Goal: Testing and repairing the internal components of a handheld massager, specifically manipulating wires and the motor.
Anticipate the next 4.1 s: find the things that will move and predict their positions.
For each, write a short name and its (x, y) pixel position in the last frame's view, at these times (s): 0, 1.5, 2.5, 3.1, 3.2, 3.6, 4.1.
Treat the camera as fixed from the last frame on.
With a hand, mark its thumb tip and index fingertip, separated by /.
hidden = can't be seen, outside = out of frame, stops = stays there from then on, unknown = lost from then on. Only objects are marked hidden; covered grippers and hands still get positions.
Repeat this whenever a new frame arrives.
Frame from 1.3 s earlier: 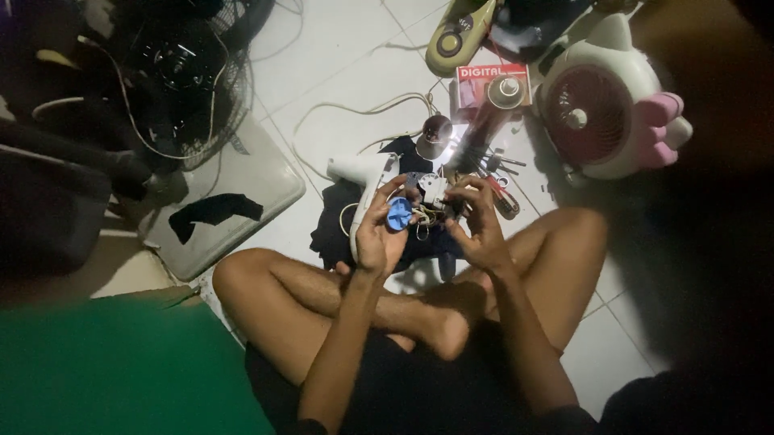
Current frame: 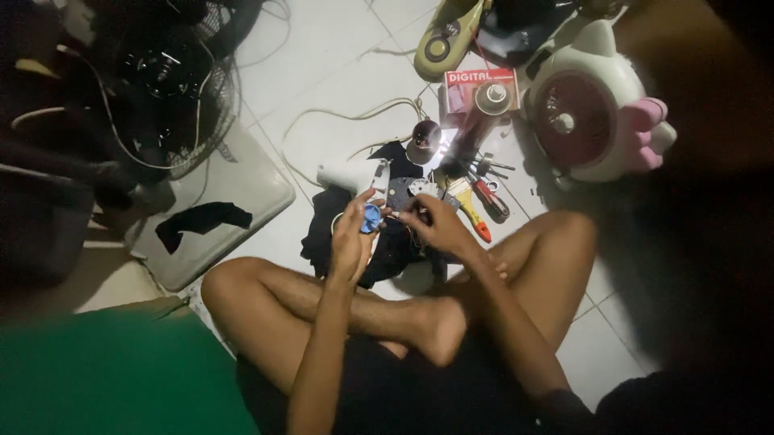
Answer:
round blue plastic knob: (370, 219) (385, 223) (393, 219) (401, 233) (399, 234) (384, 225) (390, 232)
small motor assembly with wires: (414, 214) (415, 212) (442, 204) (440, 206) (442, 206) (436, 208) (414, 217)
left hand: (359, 210)/(372, 194) (406, 229)/(391, 223) (401, 218)/(383, 199) (430, 235)/(398, 219) (429, 233)/(399, 219) (395, 219)/(381, 206) (412, 222)/(406, 213)
right hand: (408, 218)/(413, 205) (410, 223)/(413, 202) (471, 180)/(438, 185) (473, 182)/(437, 187) (474, 182)/(439, 187) (452, 205)/(439, 190) (413, 232)/(409, 194)

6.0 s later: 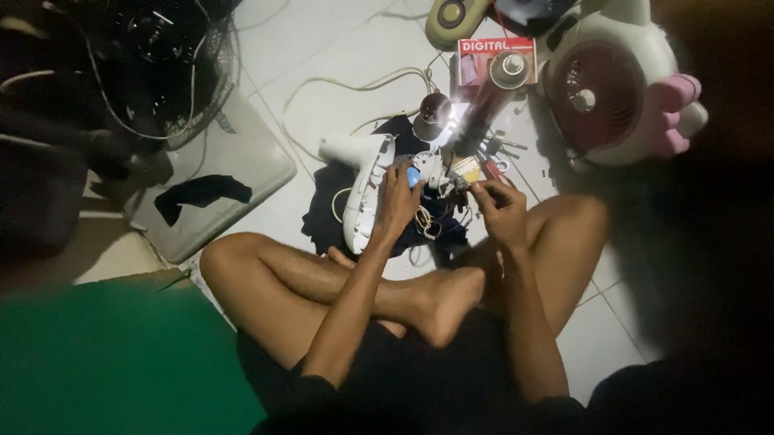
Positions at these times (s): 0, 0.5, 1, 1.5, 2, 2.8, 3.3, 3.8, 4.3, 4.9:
small motor assembly with wires: (441, 208) (441, 208) (414, 204) (413, 204) (405, 200) (409, 200) (399, 193) (405, 191) (409, 213) (403, 219)
small gray sandpaper piece: (457, 182) (450, 183) (435, 192) (420, 207) (413, 207) hidden hidden hidden hidden hidden
left hand: (422, 182)/(410, 164) (452, 231)/(441, 166) (432, 207)/(444, 183) (432, 176)/(431, 184) (431, 179)/(419, 175) (425, 171)/(428, 178) (381, 179)/(403, 154) (415, 211)/(400, 155) (431, 211)/(416, 195) (431, 215)/(411, 208)
right hand: (471, 187)/(468, 192) (459, 192)/(452, 201) (449, 193)/(443, 199) (425, 221)/(422, 233) (424, 227)/(420, 231) (396, 255)/(395, 251) (432, 209)/(435, 193) (459, 127)/(481, 109) (405, 225)/(417, 197) (428, 215)/(417, 191)

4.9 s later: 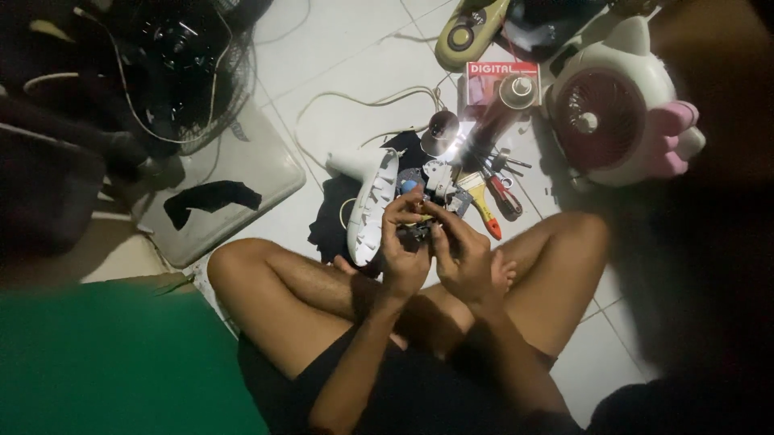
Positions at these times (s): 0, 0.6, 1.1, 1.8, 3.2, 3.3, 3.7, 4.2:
small motor assembly with wires: (415, 230) (417, 252) (430, 242) (427, 241) (426, 234) stops
left hand: (440, 228)/(421, 220) (426, 236)/(447, 216) (421, 235)/(437, 230) (413, 217)/(438, 222) (437, 250)/(441, 220) (433, 249)/(435, 221) (431, 251)/(431, 227) (418, 226)/(433, 235)
right hand: (438, 228)/(427, 204) (431, 251)/(424, 233) (438, 242)/(439, 236) (442, 230)/(436, 226) (441, 217)/(433, 211) (446, 221)/(438, 214) (445, 218)/(441, 215) (436, 217)/(428, 214)

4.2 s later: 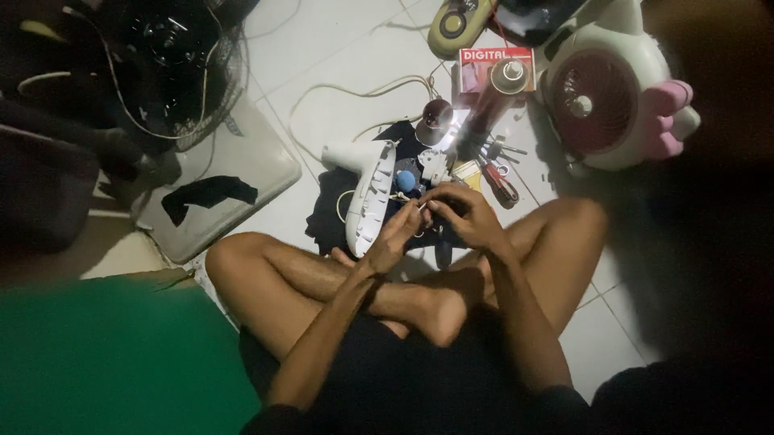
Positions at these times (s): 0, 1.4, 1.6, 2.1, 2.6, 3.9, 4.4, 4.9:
small motor assembly with wires: (421, 219) (406, 208) (404, 209) (403, 204) (406, 203) stops
red spray can with straw: (498, 94) (538, 95) (513, 210) (455, 274) (456, 272) (451, 269) stops
left hand: (412, 213)/(428, 222) (397, 190)/(409, 189) (394, 182)/(411, 192) (397, 180)/(404, 188) (399, 176)/(406, 182) (404, 169)/(392, 172) stops
right hand: (430, 203)/(422, 201) (523, 97)/(594, 68) (489, 246)/(517, 190) (437, 295)/(452, 245) (439, 292)/(448, 246) (430, 286)/(439, 241) stops

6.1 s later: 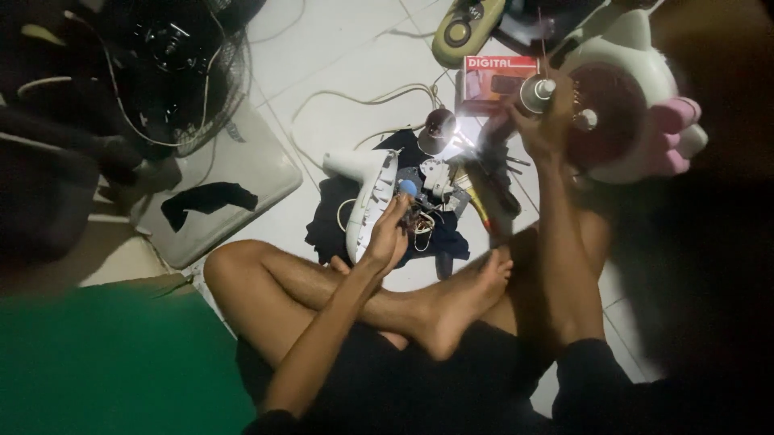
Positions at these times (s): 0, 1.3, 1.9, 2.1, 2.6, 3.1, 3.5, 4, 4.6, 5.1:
small motor assembly with wires: (410, 219) (386, 247) (387, 242) (385, 242) (390, 243) (388, 239) (387, 240) (389, 241) (390, 237) (384, 231)
small gray sandpaper piece: (455, 202) (420, 224) (424, 214) (413, 227) (422, 221) (422, 219) (419, 221) (410, 225) (426, 217) (449, 209)
left hand: (402, 200)/(417, 197) (401, 241)/(402, 227) (396, 245)/(398, 231) (399, 241)/(400, 229) (403, 237)/(404, 229) (403, 236)/(404, 226) (402, 235)/(405, 227) (403, 235)/(405, 228) (404, 231)/(405, 223) (401, 225)/(395, 212)
right hand: (505, 103)/(541, 59) (421, 223)/(422, 234) (426, 209)/(428, 217) (413, 223)/(425, 235) (429, 206)/(445, 224) (427, 209)/(443, 226) (422, 211)/(435, 228) (418, 212)/(425, 223) (431, 201)/(442, 219) (449, 243)/(453, 221)

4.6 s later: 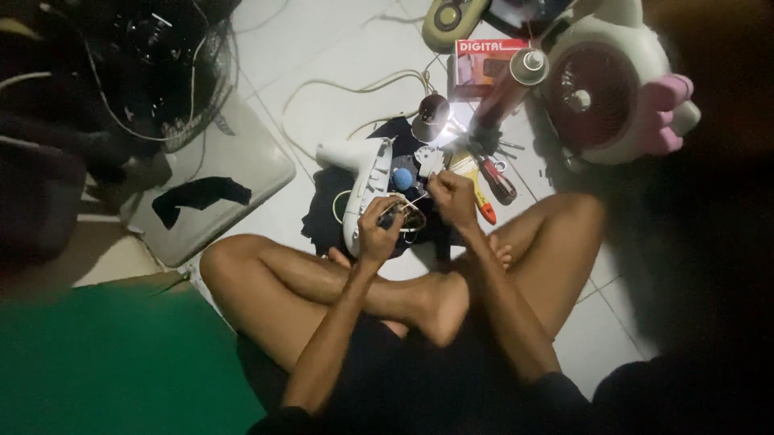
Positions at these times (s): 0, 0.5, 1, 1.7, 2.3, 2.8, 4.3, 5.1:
dark navy cloth: (433, 230) (437, 223) (450, 217) (456, 208) (437, 204) (403, 211) (411, 208) (413, 210)
small gray sandpaper piece: (423, 196) (446, 187) stops
left hand: (402, 211)/(403, 202) (398, 205)/(392, 192) (406, 214)/(391, 198) (403, 206)/(391, 190) (401, 230)/(381, 182) (396, 232)/(366, 180) (404, 203)/(401, 201) (407, 210)/(409, 202)
right hand: (427, 180)/(439, 198) (446, 222)/(449, 200) (462, 218)/(471, 209) (482, 188)/(481, 187) (431, 209)/(432, 189) (391, 229)/(397, 207) (414, 205)/(413, 209) (418, 209)/(416, 221)

